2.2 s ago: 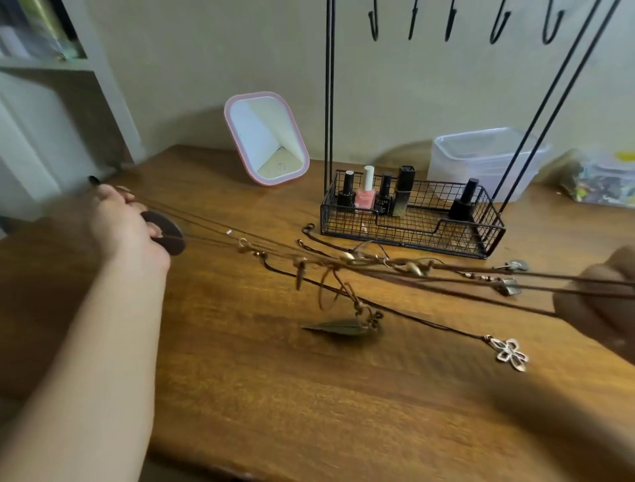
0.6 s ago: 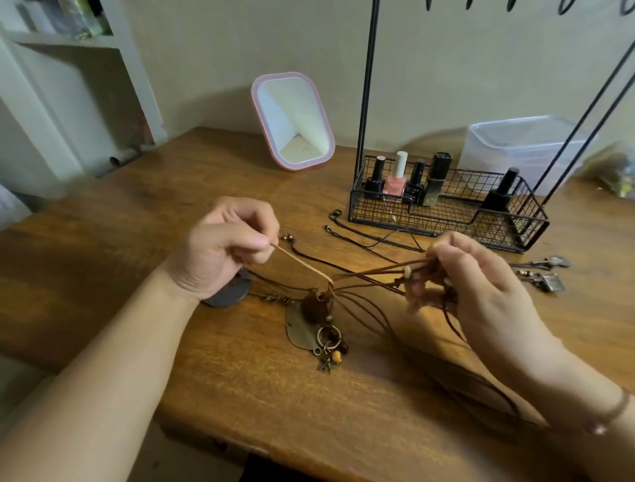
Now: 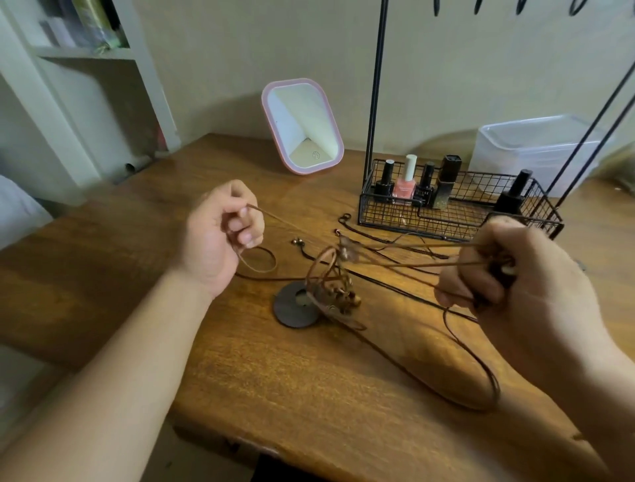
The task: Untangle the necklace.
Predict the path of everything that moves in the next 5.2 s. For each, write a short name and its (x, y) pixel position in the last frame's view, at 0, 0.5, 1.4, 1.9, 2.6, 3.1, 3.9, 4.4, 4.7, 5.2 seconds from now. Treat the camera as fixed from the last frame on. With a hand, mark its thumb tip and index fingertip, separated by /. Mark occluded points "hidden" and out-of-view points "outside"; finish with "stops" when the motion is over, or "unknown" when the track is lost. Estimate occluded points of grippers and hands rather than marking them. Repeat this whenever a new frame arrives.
tangled brown cord necklaces with disc and leaf pendants: (329, 286) (317, 297) (315, 297) (315, 304) (354, 311) (348, 319) (357, 309) (361, 316) (350, 307) (357, 308)
left hand: (246, 201)/(240, 221) (244, 194)/(245, 212) (273, 193)/(265, 210) (301, 207)/(300, 221) (353, 286)/(365, 267) (362, 297)/(361, 272) (351, 290)/(372, 274) (360, 298)/(372, 295) (367, 275)/(369, 265) (354, 274)/(372, 256)
right hand: (479, 227)/(494, 263) (396, 322)/(396, 320) (373, 276)/(365, 261) (336, 308)/(329, 288) (382, 273)/(383, 272) (366, 313)/(371, 261) (400, 303)/(391, 285) (413, 267)/(416, 255) (363, 279)/(361, 284) (371, 281)/(371, 292)

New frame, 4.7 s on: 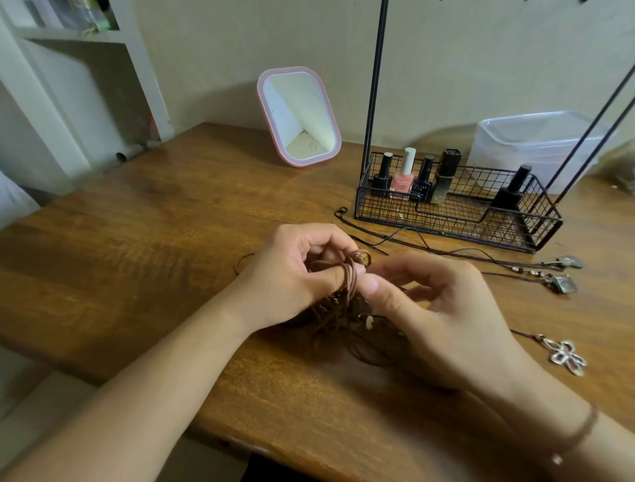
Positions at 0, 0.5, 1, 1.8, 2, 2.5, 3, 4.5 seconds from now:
tangled brown cord necklaces with disc and leaf pendants: (345, 303) (353, 304) (382, 281) (397, 280) (378, 285) (405, 298) (374, 286) hidden
left hand: (363, 271)/(366, 261) (350, 269)/(369, 251) (266, 183)/(295, 203) (117, 166)/(133, 189) (208, 194)/(214, 193) (447, 248)/(440, 272) outside unknown
right hand: (360, 275)/(358, 280) (368, 277)/(368, 288) (510, 194)/(510, 212) (476, 237)/(556, 146) (457, 236)/(454, 211) (454, 236)/(456, 223) (463, 225)/(439, 252) unknown

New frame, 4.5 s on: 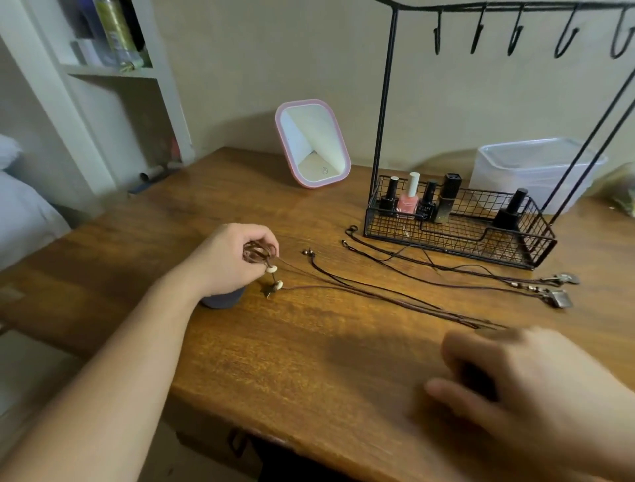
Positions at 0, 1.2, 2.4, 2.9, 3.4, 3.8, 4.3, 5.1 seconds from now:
tangled brown cord necklaces with disc and leaf pendants: hidden (282, 274) (306, 270) (289, 259) (298, 268) (306, 261) (292, 274) (251, 282)

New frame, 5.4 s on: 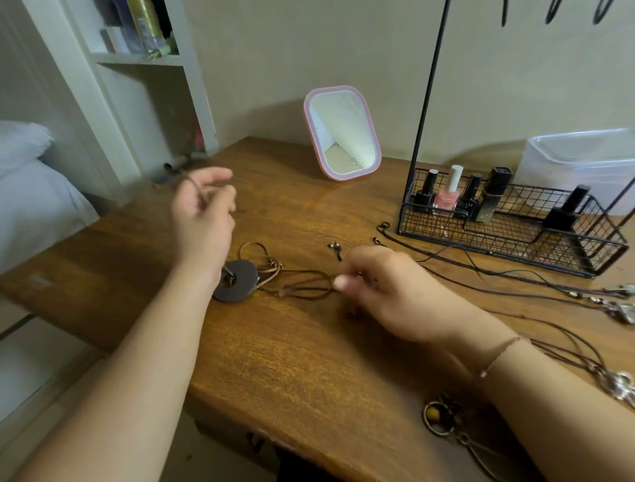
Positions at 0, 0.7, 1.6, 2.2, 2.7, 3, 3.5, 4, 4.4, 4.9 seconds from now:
tangled brown cord necklaces with disc and leaf pendants: (278, 278) (316, 276) (299, 260) hidden hidden hidden hidden (336, 309) (345, 306) (361, 296)
left hand: (227, 190)/(228, 172) (304, 248)/(310, 252) (304, 210)/(300, 210) unknown
right hand: (335, 281)/(343, 288) (404, 218)/(418, 251) (414, 185)/(409, 209) unknown

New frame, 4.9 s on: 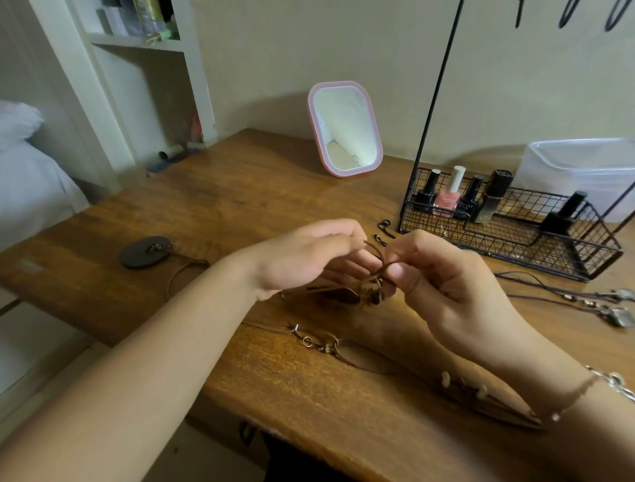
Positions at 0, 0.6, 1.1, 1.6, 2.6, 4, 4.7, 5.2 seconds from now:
tangled brown cord necklaces with disc and leaf pendants: (357, 293) (361, 270) (359, 290) (356, 290) hidden hidden (368, 293) (353, 291)
left hand: (356, 243)/(360, 265) (360, 238)/(363, 253) (365, 248)/(362, 263) (353, 239)/(352, 250) unknown
right hand: (387, 264)/(383, 273) (419, 246)/(412, 249) (388, 263)/(389, 264) (383, 285)/(376, 273) unknown

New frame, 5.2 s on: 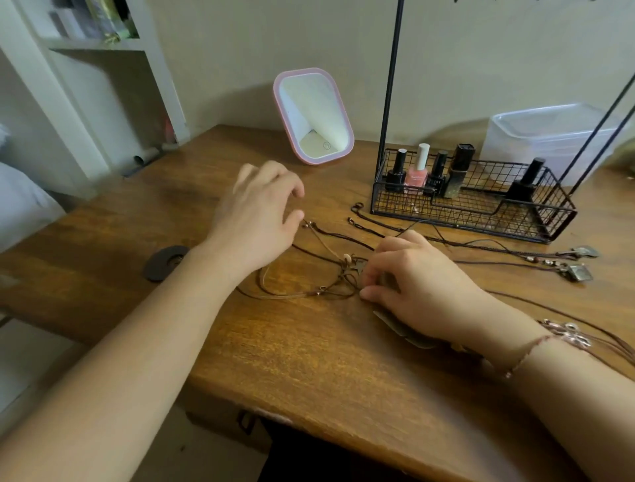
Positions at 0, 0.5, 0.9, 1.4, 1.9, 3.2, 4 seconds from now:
tangled brown cord necklaces with disc and leaf pendants: (337, 276) (346, 274) (350, 258) (347, 257) (338, 269) (306, 268) (319, 267)
left hand: (307, 206)/(306, 194) (338, 279)/(336, 282) (325, 222)/(322, 235) (330, 195)/(331, 204) (286, 204)/(286, 203) (258, 232)/(292, 205) (296, 219)/(315, 222)
right hand: (352, 291)/(357, 287) (390, 249)/(381, 256) (415, 205)/(409, 213) (411, 200)/(395, 198) (461, 204)/(478, 224) (342, 200)/(326, 189) (390, 168)/(395, 145)

